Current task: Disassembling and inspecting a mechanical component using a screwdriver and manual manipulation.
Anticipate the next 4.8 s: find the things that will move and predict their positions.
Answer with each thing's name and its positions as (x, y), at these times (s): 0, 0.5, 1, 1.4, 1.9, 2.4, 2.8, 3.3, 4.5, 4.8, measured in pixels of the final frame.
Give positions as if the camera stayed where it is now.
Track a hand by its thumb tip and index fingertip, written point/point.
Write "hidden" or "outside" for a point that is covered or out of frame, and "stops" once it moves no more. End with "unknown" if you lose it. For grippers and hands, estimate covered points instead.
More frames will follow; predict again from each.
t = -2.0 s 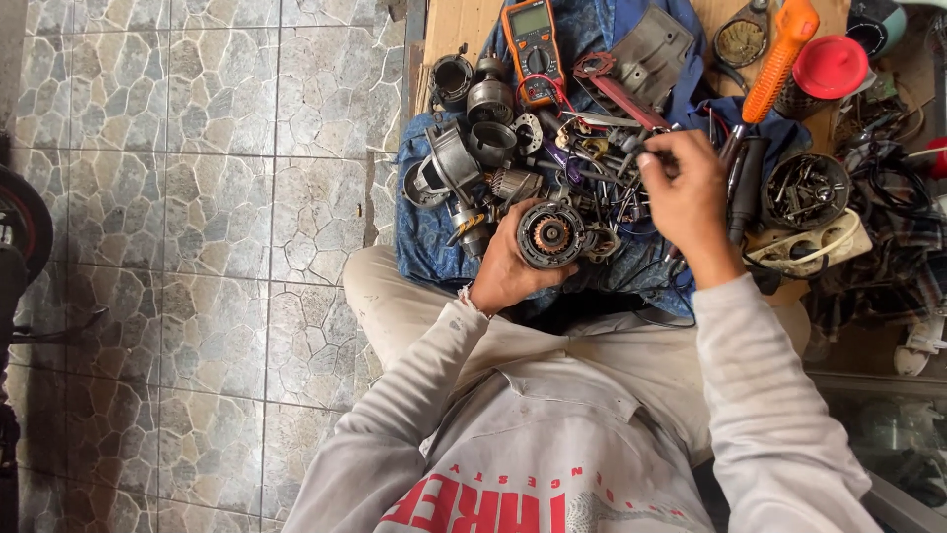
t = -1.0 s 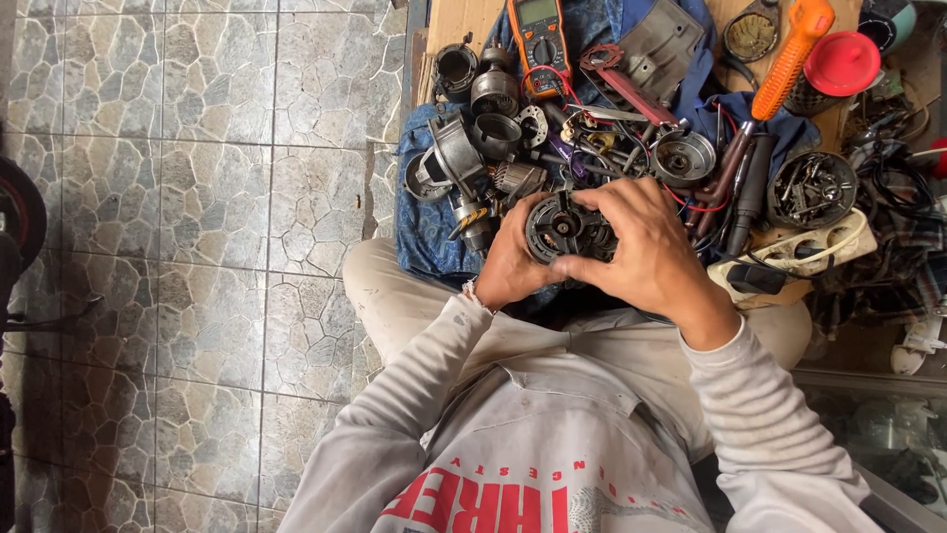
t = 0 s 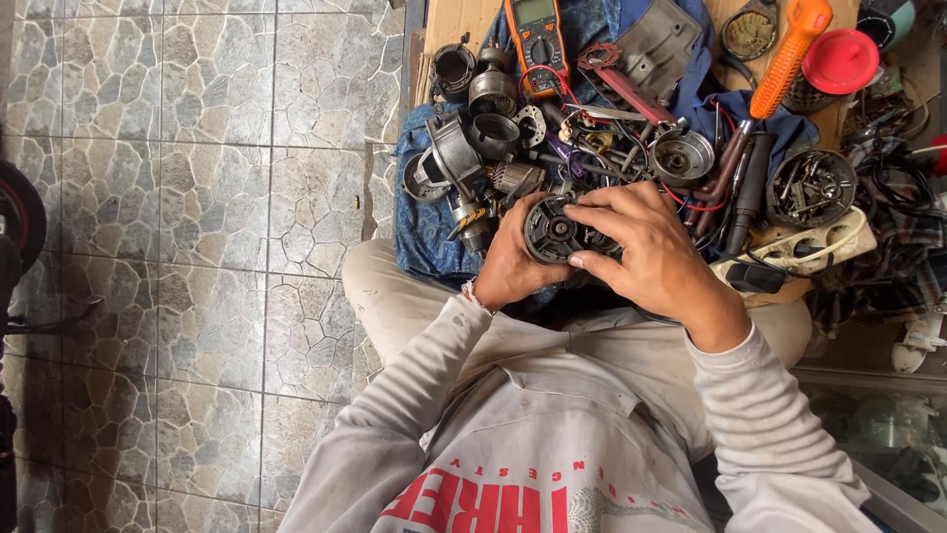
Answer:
starter motor body: (558, 232) (560, 234) (557, 237) (558, 235) (558, 234) (548, 244) (547, 255) (548, 248) (552, 238) (555, 238)
black round brush holder plate: (558, 228) (560, 228) (556, 232) (558, 229) (558, 231) (542, 242) (541, 255) (544, 248) (548, 236) (550, 235)
left hand: (578, 269)/(550, 194) (578, 271)/(551, 195) (579, 274)/(550, 197) (578, 269)/(547, 192) (579, 273)/(549, 196) (572, 278)/(540, 205) (569, 287)/(539, 216) (573, 286)/(541, 211) (574, 272)/(544, 202) (574, 274)/(545, 204)
right hand: (575, 259)/(569, 217) (570, 262)/(568, 212) (541, 255)/(551, 210) (537, 253)/(553, 200) (584, 212)/(602, 165) (639, 197)/(636, 184) (610, 227)/(603, 198) (625, 197)/(621, 176) (685, 194)/(689, 156) (652, 188)/(664, 166)

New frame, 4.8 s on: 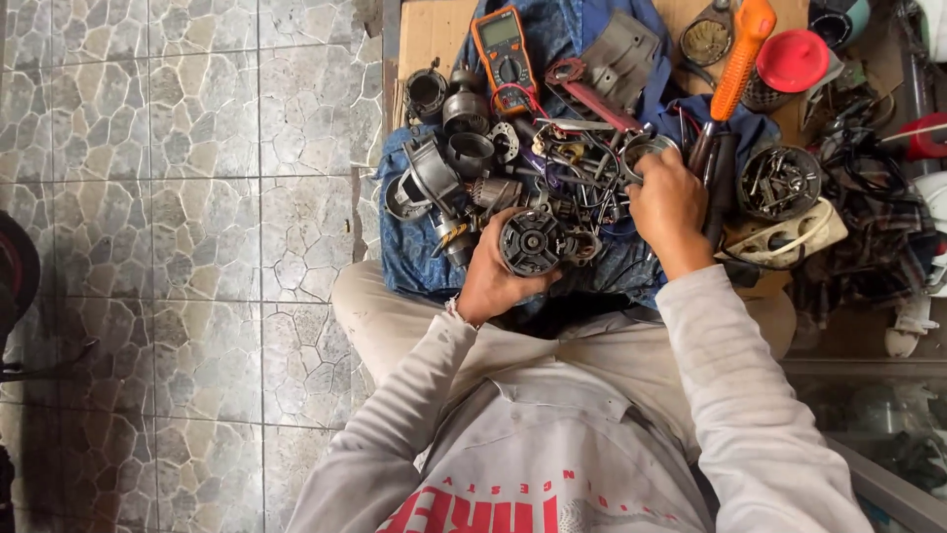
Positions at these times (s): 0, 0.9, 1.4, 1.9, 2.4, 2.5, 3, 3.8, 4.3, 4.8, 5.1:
grey metal motor end cap: (648, 155) (557, 221) (543, 229) (535, 227) (533, 227) (535, 228) (536, 234) (537, 232) stops
left hand: (555, 277)/(522, 212) (564, 280)/(527, 202) (568, 273)/(532, 205) (569, 278)/(541, 213) (567, 279)/(540, 222) (566, 278)/(541, 221) (569, 273)/(535, 205) (560, 286)/(520, 184) (564, 276)/(531, 190) stops
right hand: (630, 192)/(639, 170) (580, 189)/(560, 188) (528, 190)/(519, 203) (519, 233)/(515, 213) (535, 255)/(524, 213) (538, 255)/(526, 211) (539, 266)/(522, 214) (568, 260)/(575, 227) (572, 247)/(581, 239) stops

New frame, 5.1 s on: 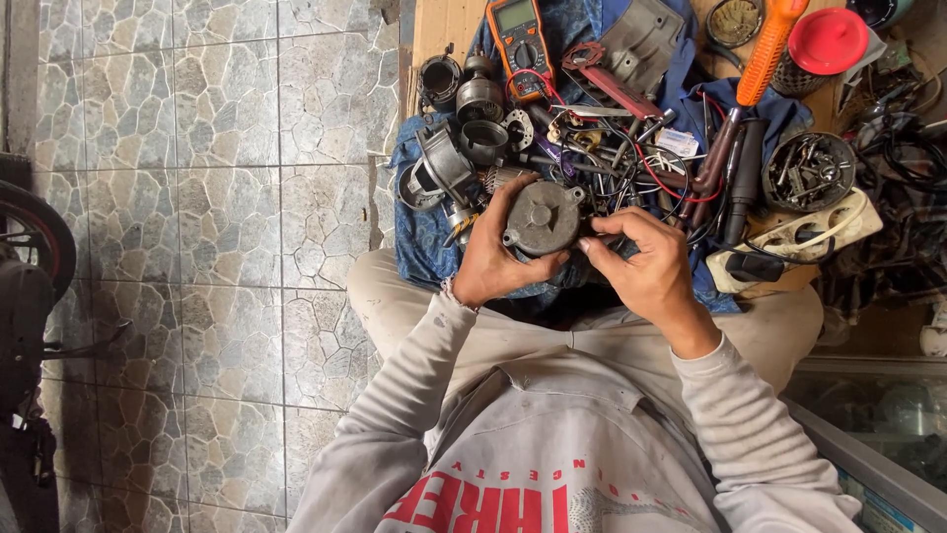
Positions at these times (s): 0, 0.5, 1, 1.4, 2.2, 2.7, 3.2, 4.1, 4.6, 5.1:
left hand: (568, 260)/(535, 174) (568, 260)/(539, 175) (570, 263)/(539, 177) (571, 269)/(526, 172) (566, 260)/(532, 183) (570, 262)/(538, 187) (575, 266)/(537, 182) (576, 260)/(547, 181) (576, 259)/(551, 178) (583, 247)/(524, 183)
right hand: (585, 238)/(592, 227) (581, 239)/(593, 225) (582, 250)/(595, 206) (541, 252)/(533, 188) (544, 261)/(531, 193) (550, 265)/(537, 194) (559, 268)/(543, 176) (584, 238)/(590, 220) (593, 246)/(585, 193) (576, 235)/(574, 199)

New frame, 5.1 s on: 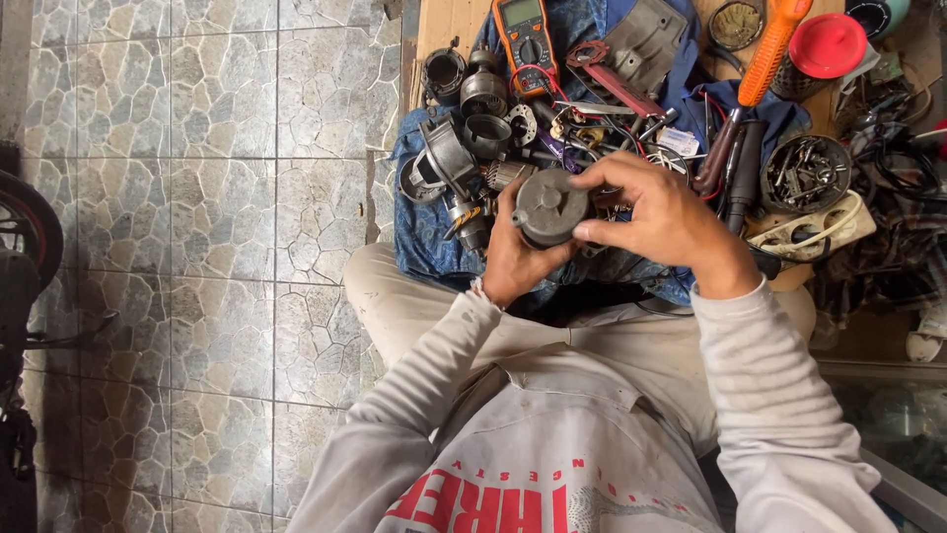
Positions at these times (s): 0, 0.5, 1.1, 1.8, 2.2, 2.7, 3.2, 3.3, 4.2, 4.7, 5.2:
starter motor body: (552, 228) (555, 223) (553, 228) (541, 218) (539, 213) (544, 219) (544, 221) (546, 223) (549, 222) (550, 194) (549, 189)
black round brush holder plate: hidden hidden hidden (537, 214) (534, 209) (541, 216) (542, 219) (544, 221) (547, 220) (547, 187) (546, 182)
grey metal motor end cap: (550, 203) (547, 195) (545, 202) (631, 202) (602, 207) (602, 207) (602, 207) (602, 207) hidden hidden hidden
left hand: (589, 241)/(531, 175) (575, 234)/(551, 169) (572, 238)/(545, 171) (572, 252)/(518, 179) (577, 253)/(516, 170) (580, 256)/(531, 177) (572, 247)/(533, 182) (573, 249)/(534, 185) (573, 251)/(536, 183) (567, 226)/(536, 150) (567, 219)/(537, 146)
right hand: (583, 227)/(582, 191) (517, 212)/(524, 173) (525, 214)/(526, 176) (609, 205)/(621, 175) (612, 195)/(607, 175) (584, 242)/(583, 217) (585, 239)/(587, 221) (587, 241)/(590, 226) (587, 239)/(590, 225) (593, 200)/(589, 185) (591, 187)/(586, 174)

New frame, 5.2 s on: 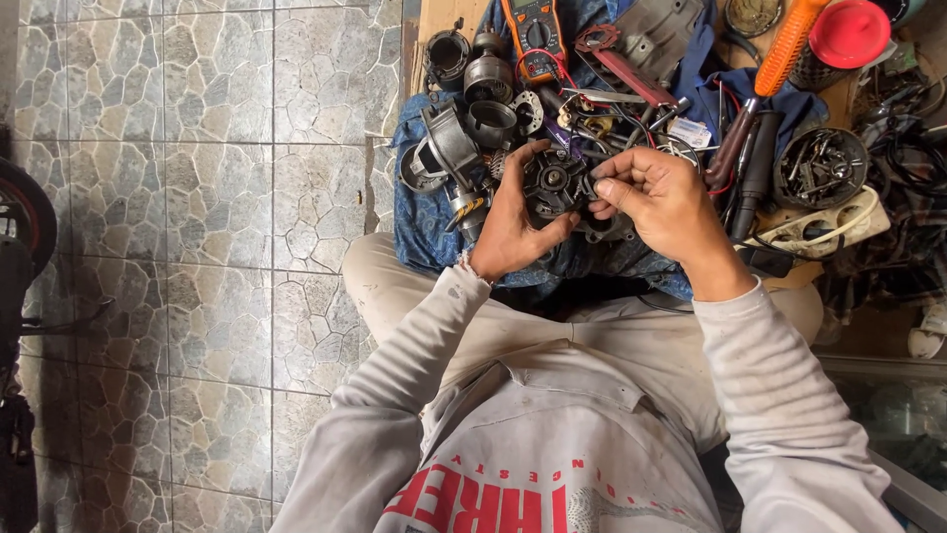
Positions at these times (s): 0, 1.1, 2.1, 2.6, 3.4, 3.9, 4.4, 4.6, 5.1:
starter motor body: (558, 187) (556, 176) (560, 175) (561, 181) (545, 206) (546, 208) (549, 208) (548, 208) (543, 222)
black round brush holder plate: (555, 179) (552, 166) (558, 168) (558, 174) (542, 203) (545, 203) (547, 204) (546, 203) hidden
grey metal motor end cap: hidden hidden hidden hidden (625, 207) (662, 188) (632, 188) (609, 179) (540, 207)
left hand: (577, 218)/(546, 141) (569, 209)/(552, 126) (570, 213)/(558, 131) (573, 216)/(559, 135) (568, 238)/(530, 159) (570, 238)/(533, 164) stops
right hand: (601, 185)/(597, 171) (599, 186)/(587, 164) (595, 184)/(596, 184) (600, 193)/(593, 191) (608, 253)/(609, 184) (640, 223)/(675, 152) (679, 180)/(638, 162) (637, 211)/(612, 149) (583, 235)/(521, 211)

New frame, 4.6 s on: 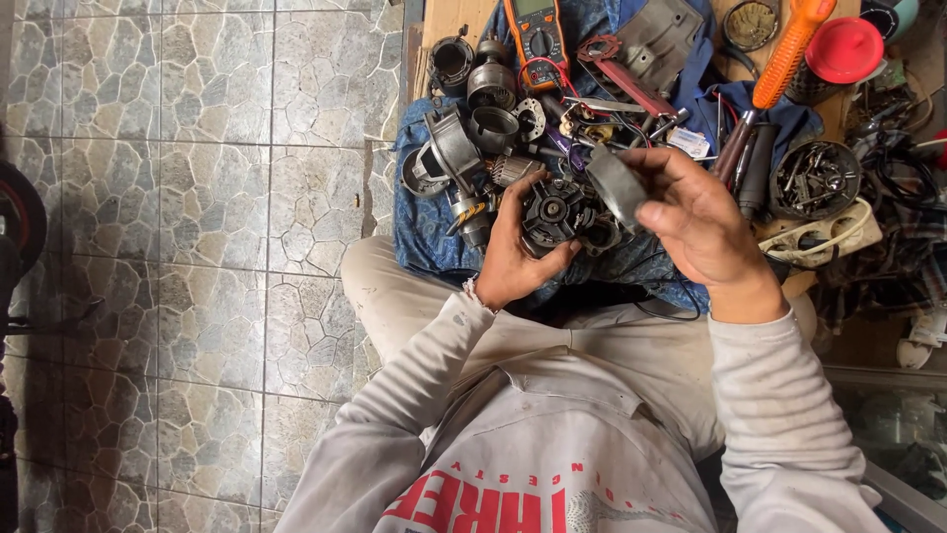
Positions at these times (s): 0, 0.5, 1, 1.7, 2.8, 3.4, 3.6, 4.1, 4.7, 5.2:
starter motor body: (555, 215) (549, 228) (562, 226) (564, 224) (561, 220) (562, 221) (560, 222) (561, 220) (569, 223) (568, 234)
grey metal motor end cap: (617, 188) (549, 214) (557, 208) (555, 206) (557, 199) (554, 201) (553, 203) (556, 202) (566, 207) (562, 214)
left hand: (578, 244)/(542, 173) (574, 248)/(540, 176) (570, 257)/(554, 172) (573, 250)/(548, 166) (582, 242)/(549, 160) (580, 245)/(550, 156) (580, 246)/(550, 156) (583, 245)/(559, 155) (583, 250)/(566, 162) (575, 265)/(553, 168)
right hand: (645, 220)/(621, 158) (590, 242)/(531, 217) (573, 266)/(589, 178) (552, 248)/(577, 189) (577, 231)/(594, 210) (579, 226)/(594, 220) (575, 230)/(591, 223) (580, 228)/(588, 223) (583, 215)/(597, 175) (580, 200)/(578, 176)

